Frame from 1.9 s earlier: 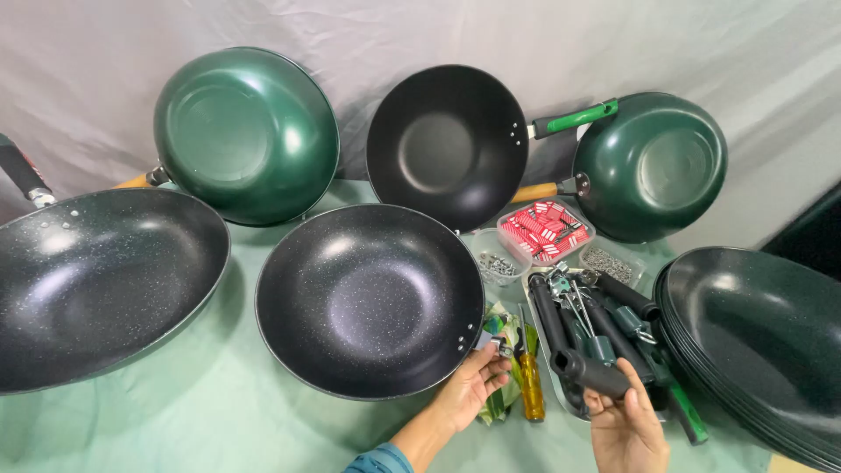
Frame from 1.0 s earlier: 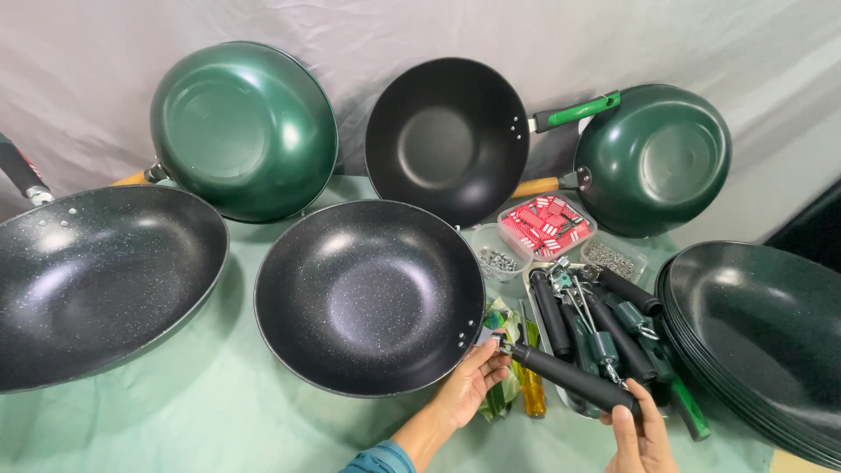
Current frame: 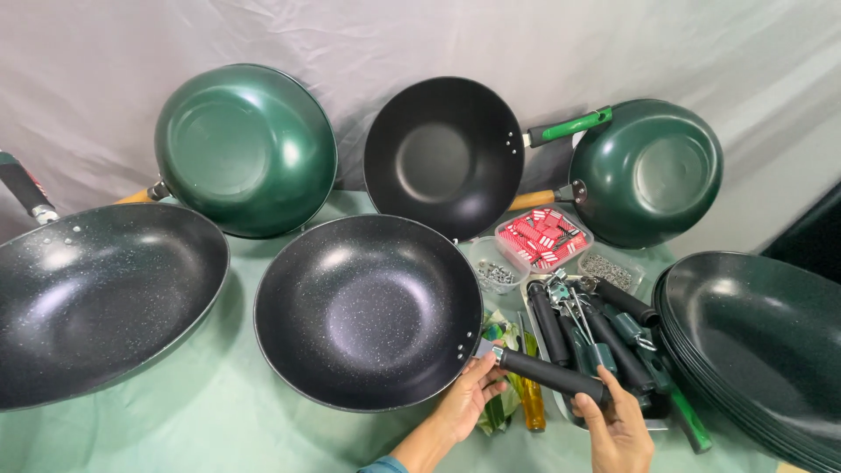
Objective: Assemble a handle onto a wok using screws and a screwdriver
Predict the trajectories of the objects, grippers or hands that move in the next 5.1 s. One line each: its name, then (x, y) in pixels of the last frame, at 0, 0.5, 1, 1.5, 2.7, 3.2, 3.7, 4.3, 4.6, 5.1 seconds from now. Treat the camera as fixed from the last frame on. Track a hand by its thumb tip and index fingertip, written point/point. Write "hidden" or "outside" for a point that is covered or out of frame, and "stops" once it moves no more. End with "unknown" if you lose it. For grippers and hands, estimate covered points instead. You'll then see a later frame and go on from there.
black cylindrical handle grip: (552, 376) (555, 343) (555, 346) (551, 350) stops
green handle end cap with ring bolt: (601, 357) (604, 359) (607, 361) (611, 366) (659, 400) (629, 376) (626, 372) (624, 374) stops
left hand: (492, 357)/(502, 350) (500, 339)/(510, 342) stops
right hand: (581, 404)/(601, 374) (584, 364)/(602, 334) (591, 376)/(619, 360) (607, 381)/(619, 366) (668, 417)/(662, 385) (637, 394)/(621, 362) (637, 389)/(632, 354) (645, 385)/(631, 362) (657, 384)/(635, 360) (650, 384)/(661, 369)

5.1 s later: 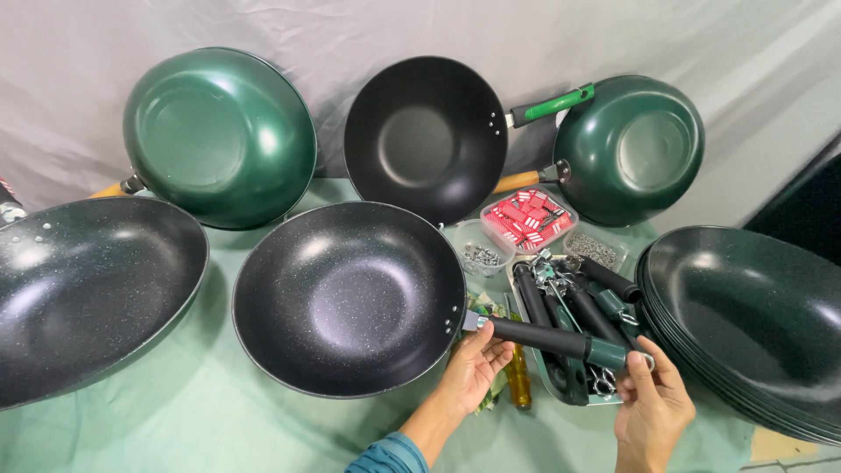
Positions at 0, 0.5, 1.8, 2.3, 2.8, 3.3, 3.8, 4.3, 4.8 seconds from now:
green handle end cap with ring bolt: (606, 353) (602, 351) (608, 349) (600, 357) (599, 359) (596, 358) (590, 357) (589, 353) (584, 352)
left hand: (487, 326)/(498, 328) (487, 326)/(496, 329) (489, 327)/(497, 333) (496, 334)/(504, 323) (497, 333)/(505, 323) (509, 338)/(522, 329) (533, 340)/(552, 329) stops
right hand: (636, 358)/(646, 343) (650, 357)/(639, 344) (651, 349)/(643, 337) (650, 364)/(644, 352) (645, 371)/(635, 358) (644, 368)/(632, 355) (633, 367)/(622, 358) (624, 360)/(616, 345) (611, 362)/(605, 355)

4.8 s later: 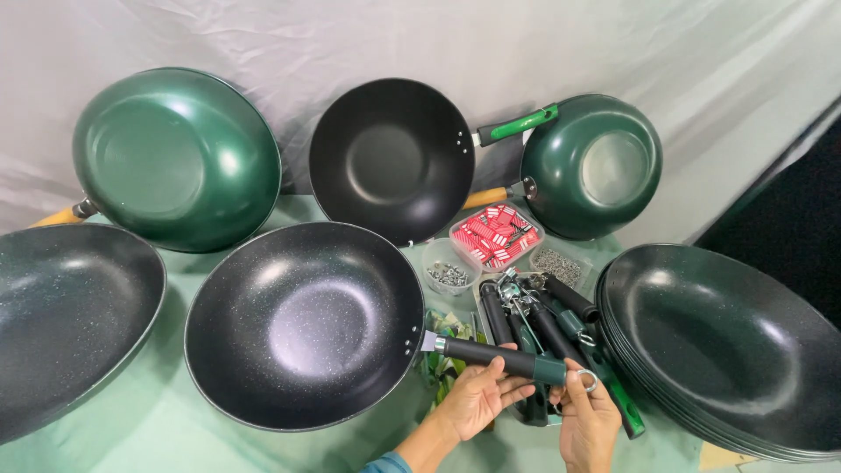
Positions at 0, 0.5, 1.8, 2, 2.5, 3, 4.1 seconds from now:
right hand: (576, 380)/(570, 373) (588, 375)/(577, 364) (585, 370)/(572, 364) (582, 369)/(572, 363) (579, 377)/(567, 374) (581, 370)/(577, 364) (573, 393)/(576, 352)

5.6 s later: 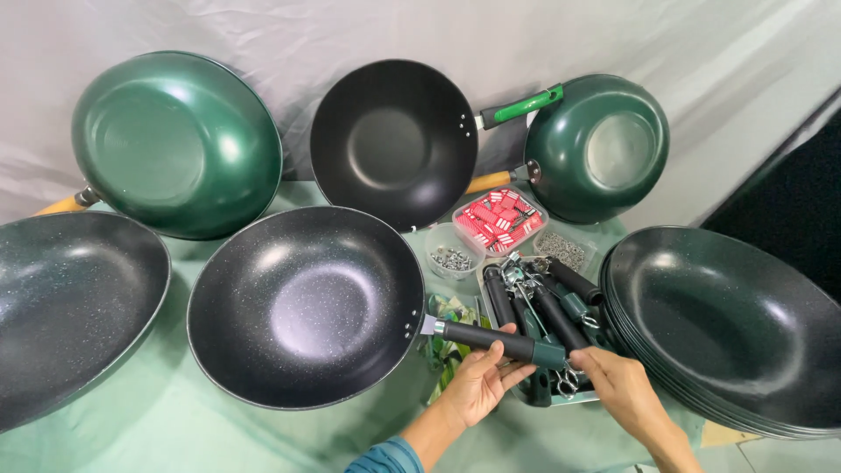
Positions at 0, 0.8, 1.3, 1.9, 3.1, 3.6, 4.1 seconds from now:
black cylindrical handle grip: (489, 339) (489, 342) (486, 339) (481, 339) (479, 339) (477, 342) (505, 353)
green handle end cap with ring bolt: (549, 355) (549, 358) (545, 356) (539, 355) (540, 357) (538, 359) (568, 367)
left hand: (498, 345)/(513, 329) (499, 349)/(514, 332) (493, 344)/(508, 328) (445, 317)/(499, 325) (413, 319)/(432, 300) (416, 319)/(429, 300) (443, 332)/(465, 319)
right hand: (578, 357)/(574, 366) (571, 372)/(569, 364) (571, 352)/(567, 347) (563, 380)/(558, 347) (567, 371)/(562, 358) (562, 361)/(568, 376) (592, 364)/(591, 382)

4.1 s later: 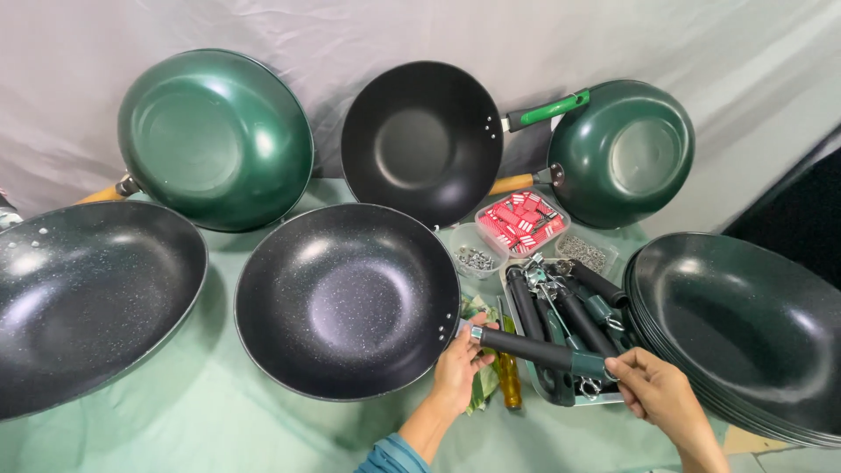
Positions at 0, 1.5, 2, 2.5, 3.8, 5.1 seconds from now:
speckled black wok with metal handle bracket: (347, 301) (341, 299) (340, 301) (339, 298) (334, 290) (326, 288)
black cylindrical handle grip: (526, 348) (519, 348) (518, 347) (516, 348) (505, 343) (495, 342)
green handle end cap with ring bolt: (589, 364) (580, 369) (579, 367) (578, 369) (562, 365) (556, 364)
left hand: (466, 326)/(487, 315) (459, 326)/(478, 318) (459, 326)/(476, 318) (457, 326)/(475, 319) (544, 372)/(548, 346) (547, 369)/(556, 354)
right hand: (613, 361)/(612, 379) (604, 364)/(599, 387) (595, 394)/(601, 355) (602, 374)/(606, 393) (588, 368)/(587, 385) (574, 387)/(578, 361)

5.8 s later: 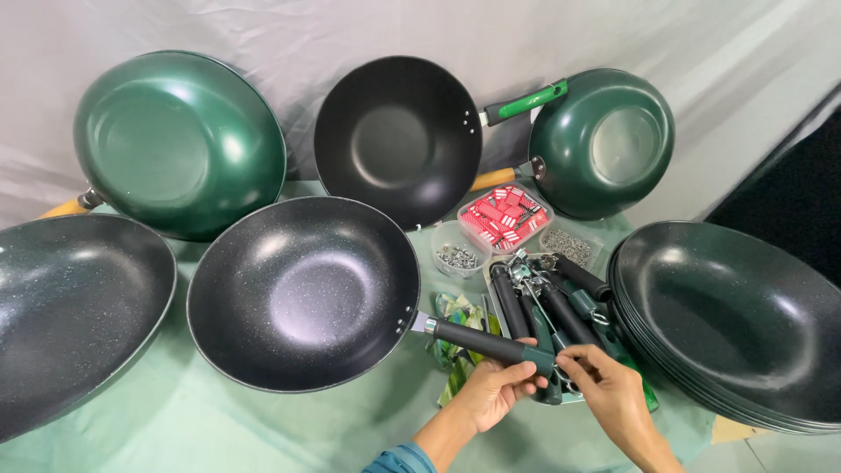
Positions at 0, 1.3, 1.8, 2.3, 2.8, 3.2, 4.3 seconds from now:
left hand: (528, 369)/(535, 344) (516, 355)/(529, 343) (513, 353)/(526, 342) stops
right hand: (566, 367)/(563, 361) (567, 379)/(559, 374) (561, 367)/(558, 352) (559, 362)/(558, 383) (552, 389)/(554, 354) (561, 364)/(556, 369) (556, 351)/(556, 375)

